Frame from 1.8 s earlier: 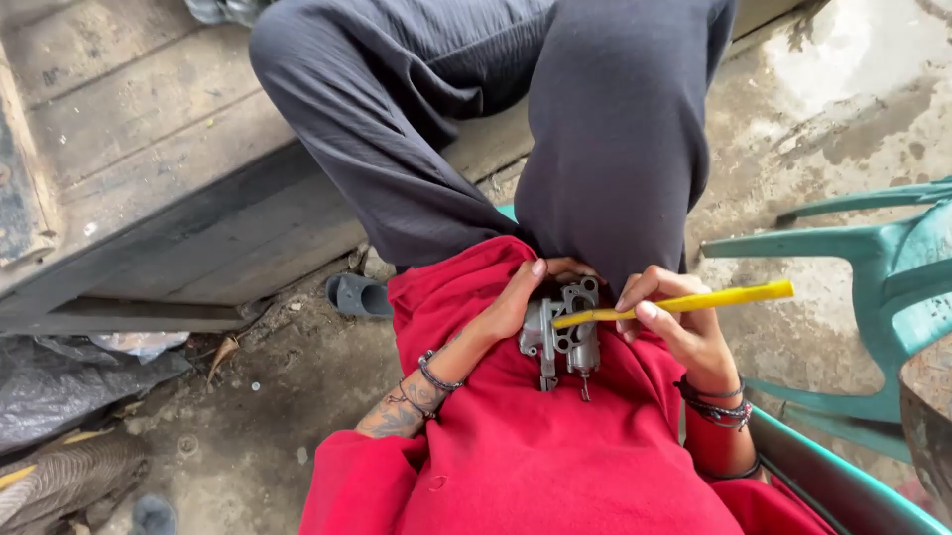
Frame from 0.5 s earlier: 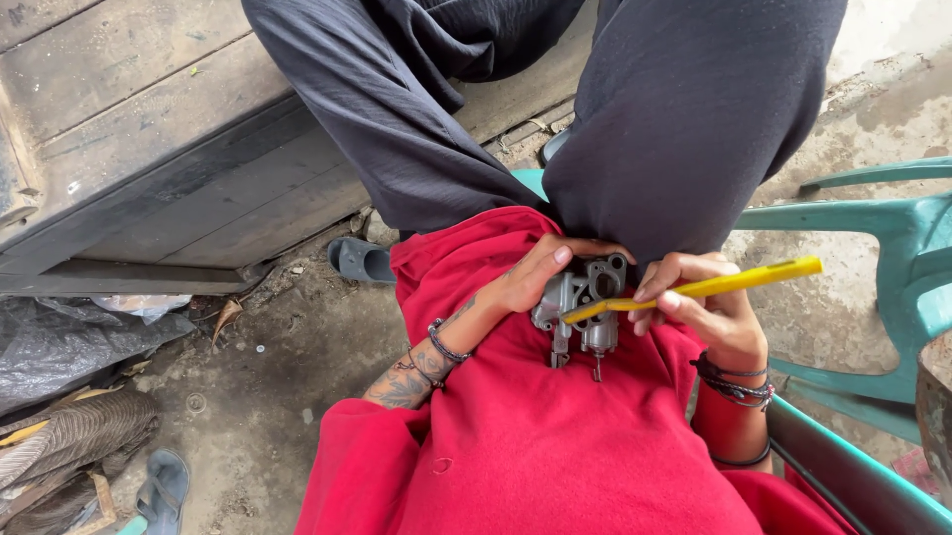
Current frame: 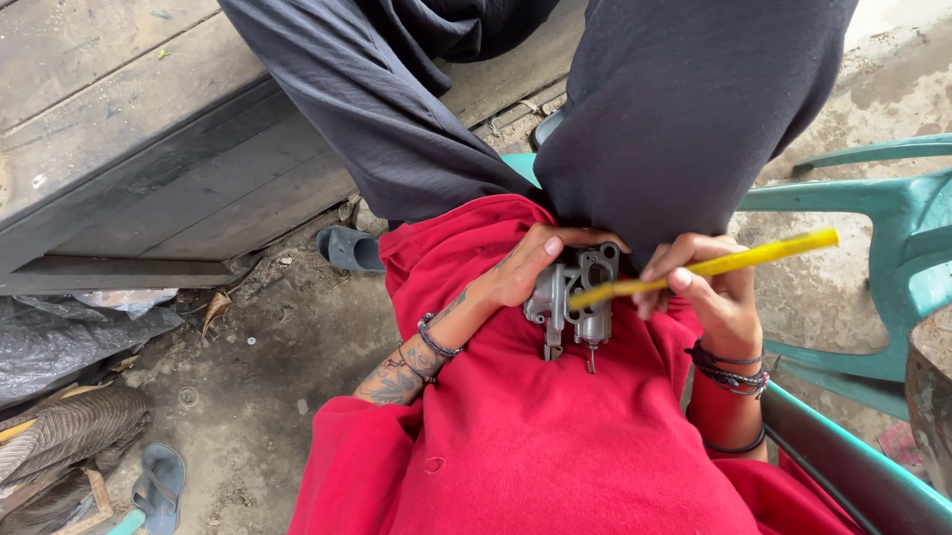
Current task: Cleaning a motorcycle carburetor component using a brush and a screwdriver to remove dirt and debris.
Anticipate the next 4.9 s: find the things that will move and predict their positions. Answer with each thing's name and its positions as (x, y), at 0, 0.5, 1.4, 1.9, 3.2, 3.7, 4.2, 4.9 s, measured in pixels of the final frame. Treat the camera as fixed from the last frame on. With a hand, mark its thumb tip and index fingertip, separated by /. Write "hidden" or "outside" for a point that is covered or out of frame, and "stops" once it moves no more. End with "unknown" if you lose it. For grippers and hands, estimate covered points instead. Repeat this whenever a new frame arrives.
yellow-handled brush: (705, 269) (703, 275) (693, 277) (696, 270) (703, 274) (701, 274) (708, 277) (782, 296)
left hand: (560, 239)/(620, 242) (560, 243)/(621, 241) (564, 244)/(626, 242) (561, 243)/(623, 240) (564, 245)/(623, 241) (567, 246)/(626, 245) (569, 250)/(623, 243) (522, 213)/(599, 227)
right hand: (668, 276)/(643, 285) (662, 282)/(641, 295) (652, 280)/(631, 287) (663, 278)/(633, 280) (668, 283)/(642, 292) (662, 282)/(637, 290) (669, 285)/(647, 296) (755, 289)/(738, 283)

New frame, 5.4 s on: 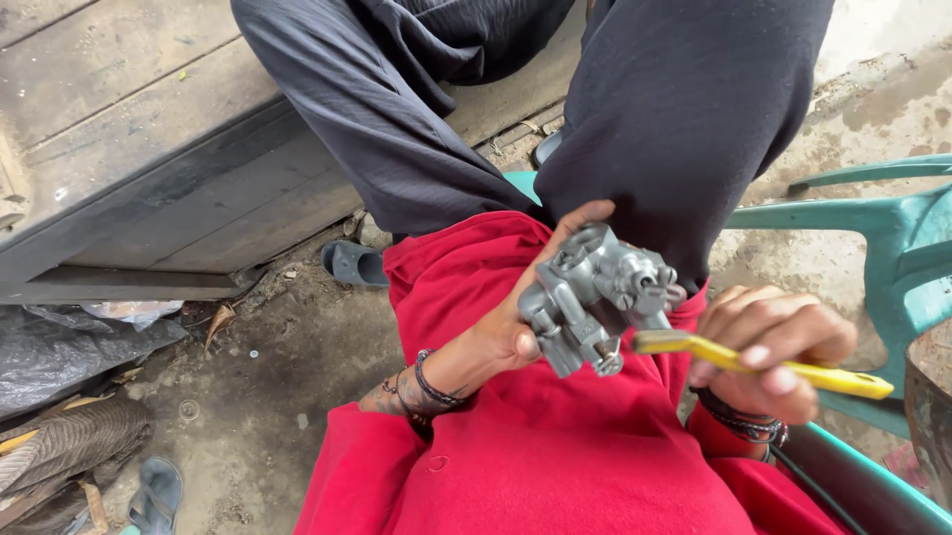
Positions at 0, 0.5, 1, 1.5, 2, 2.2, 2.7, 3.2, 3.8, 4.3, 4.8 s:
gray metal carburetor: (592, 297) (546, 268) (588, 298) (591, 305) (563, 314) (572, 336) (563, 326) (570, 342) (561, 334) (554, 332) (556, 343)
yellow-handled brush: (759, 366) (722, 343) (743, 360) (751, 363) (739, 376) (789, 375) (777, 369) (797, 373) (788, 367) (761, 367) (794, 379)
left hand: (525, 348)/(606, 207) (474, 345)/(530, 186) (517, 385)/(571, 213) (515, 393)/(607, 235) (561, 401)/(563, 243) (582, 420)/(561, 262) (575, 412)/(568, 242) (588, 421)/(575, 262) (575, 419)/(549, 255) (566, 413)/(544, 250) (562, 422)/(549, 257)
right hand: (763, 372)/(746, 362) (716, 311)/(694, 317) (723, 352)/(720, 341) (725, 352)/(711, 337) (714, 383)/(672, 357) (736, 364)/(717, 349) (726, 359)/(707, 347) (733, 364)/(725, 348) (735, 357)/(715, 344) (704, 358)/(690, 348) (741, 370)/(727, 354)

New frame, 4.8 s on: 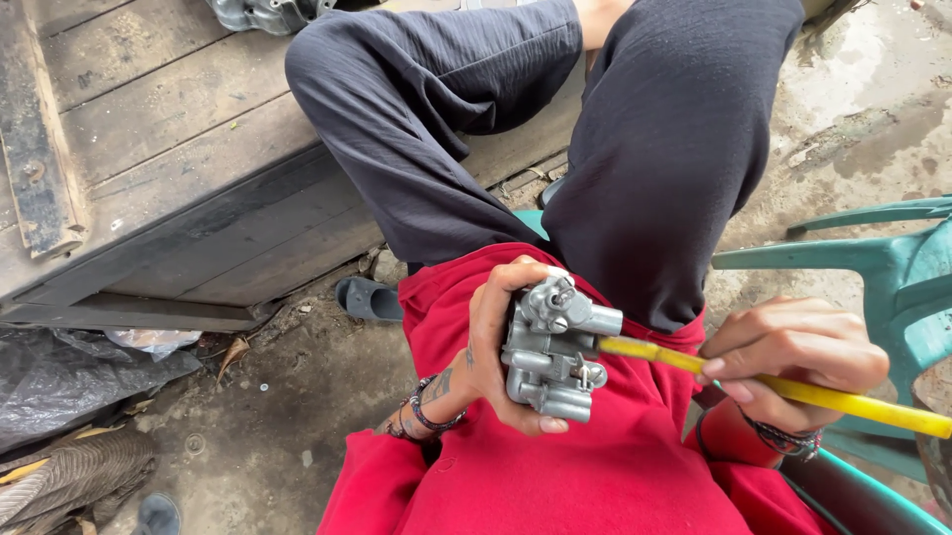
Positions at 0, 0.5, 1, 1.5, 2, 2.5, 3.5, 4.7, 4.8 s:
gray metal carburetor: (555, 348) (566, 360) (551, 374) (534, 347) (550, 371) (553, 360) (556, 354) (536, 293) (538, 295)
yellow-handled brush: (771, 383) (732, 388) (744, 394) (772, 401) (768, 398) (758, 392) (772, 399) (663, 384) (662, 381)
left hand: (562, 420)/(548, 273) (572, 429)/(571, 290) (559, 448)/(558, 305) (532, 423)/(531, 277) (553, 444)/(556, 297) (554, 433)/(555, 287) (561, 422)/(553, 282) (588, 398)/(560, 231) (539, 384)/(497, 217)
right hand: (723, 376)/(712, 364) (688, 380)/(667, 370) (703, 402)/(678, 386) (745, 421)/(707, 383) (730, 398)/(690, 383) (717, 389)/(681, 372) (725, 397)/(701, 387) (658, 393)/(660, 382) (655, 381)/(658, 373)

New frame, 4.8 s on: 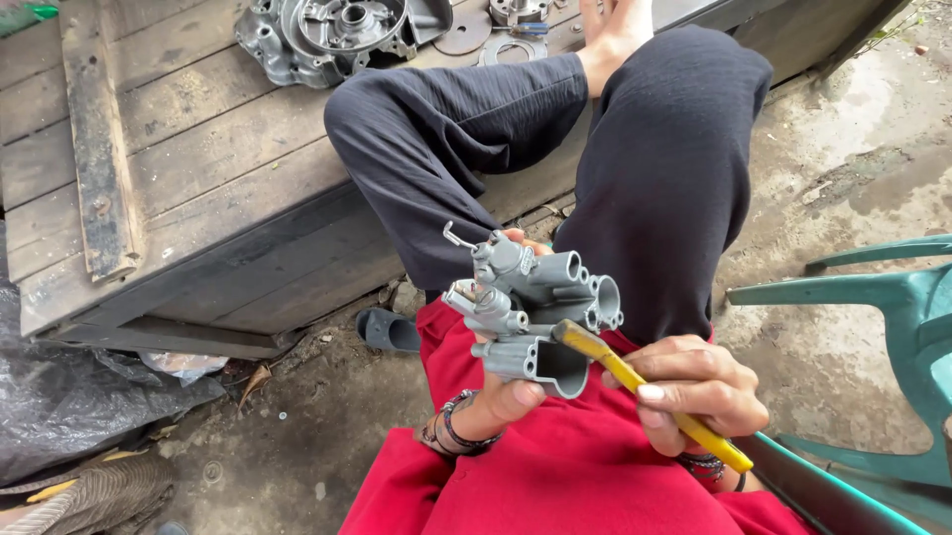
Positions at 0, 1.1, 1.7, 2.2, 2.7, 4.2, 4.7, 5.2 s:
gray metal carburetor: (535, 314) (506, 306) (496, 297) (491, 275) (523, 272) (525, 336) (525, 373) (521, 382)
yellow-handled brush: (654, 397) (661, 396) (686, 396) (676, 387) (693, 382) (772, 391) (789, 396) (797, 390)
left hand: (535, 394)/(500, 245) (494, 365)/(478, 223) (473, 360)/(471, 228) (447, 317)/(470, 244) (495, 337)/(507, 252) (493, 415)/(529, 360) (516, 421)/(523, 298) (481, 390)/(519, 304)
right hand: (648, 397)/(650, 389) (649, 385)/(642, 383) (678, 392)/(688, 379) (663, 380)/(663, 371) (672, 369)/(666, 367) (778, 415)/(737, 366) (746, 402)/(696, 364) (754, 399)/(694, 366)

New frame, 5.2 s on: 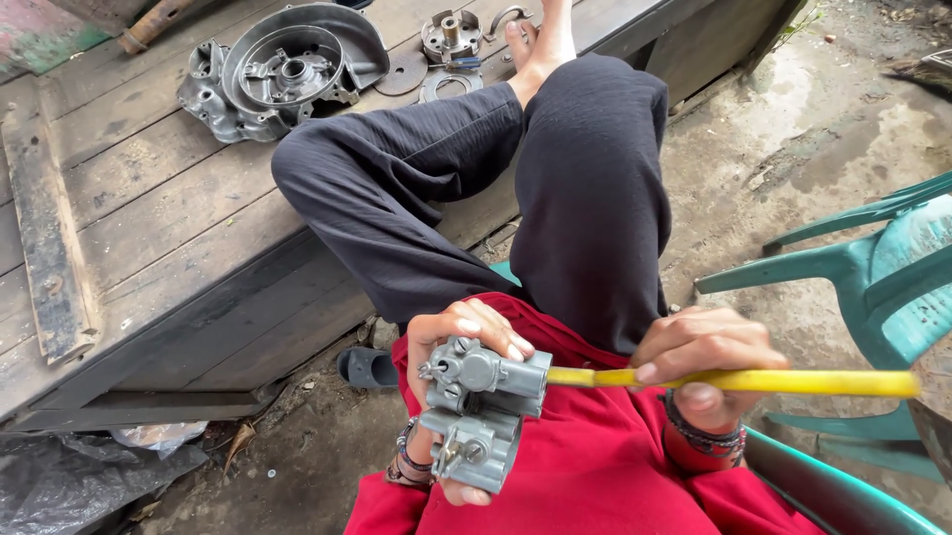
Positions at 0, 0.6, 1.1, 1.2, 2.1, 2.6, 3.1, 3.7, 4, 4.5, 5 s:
gray metal carburetor: (480, 410) (489, 410) (491, 412) (496, 411) (523, 428) (524, 438) (519, 450) (520, 452) (524, 452) (508, 442) (512, 440)
yellow-handled brush: (732, 380) (720, 384) (742, 382) (731, 404) (741, 381) (725, 364) (726, 372) (716, 375) (714, 366) (719, 359) (746, 357)
left hand: (444, 424)/(470, 335) (450, 431)/(481, 332) (502, 485)/(482, 338) (524, 486)/(485, 338) (548, 493)/(521, 364) (524, 522)/(560, 375) outside/(569, 395) outside/(572, 397) outside/(572, 395) (501, 523)/(555, 381) (502, 523)/(558, 381)
right hand: (693, 395)/(644, 370) (686, 391)/(642, 373) (751, 393)/(692, 381) (721, 421)/(669, 395) (762, 379)/(711, 381) (716, 368)/(681, 383) (726, 371)/(692, 386) (698, 383)/(667, 408) (701, 379)/(670, 402) (705, 370)/(672, 393) (741, 353)/(710, 373)

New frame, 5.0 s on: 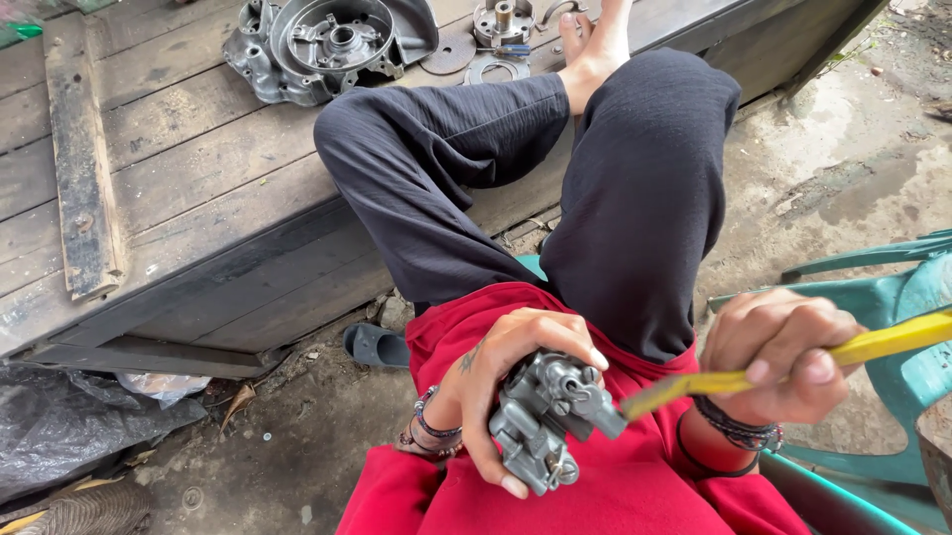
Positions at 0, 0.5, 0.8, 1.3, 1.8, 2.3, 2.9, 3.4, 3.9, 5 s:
gray metal carburetor: (549, 418) (555, 422) (561, 422) (594, 390) (597, 357) (592, 385) (578, 393) (576, 424) (569, 418) (548, 374)
yellow-handled brush: (796, 364) (787, 353) (784, 346) (785, 372) (781, 412) (795, 361) (757, 355) (783, 382) (799, 353) (754, 400)
left hand: (532, 498)/(602, 365) (535, 503)/(606, 368) (545, 501)/(609, 368) (621, 458)/(606, 328) (626, 425)/(612, 319) (618, 464)/(605, 333) (588, 470)/(574, 353) (575, 511)/(612, 365) (553, 509)/(608, 360) (569, 459)/(545, 298)
right hand: (793, 358)/(752, 377) (787, 355)/(738, 370) (776, 345)/(732, 363) (805, 378)/(749, 378) (800, 418)/(754, 398) (843, 363)/(783, 357) (763, 345)/(722, 361) (778, 391)/(729, 400) (823, 353)/(765, 365) (746, 395)/(711, 379)

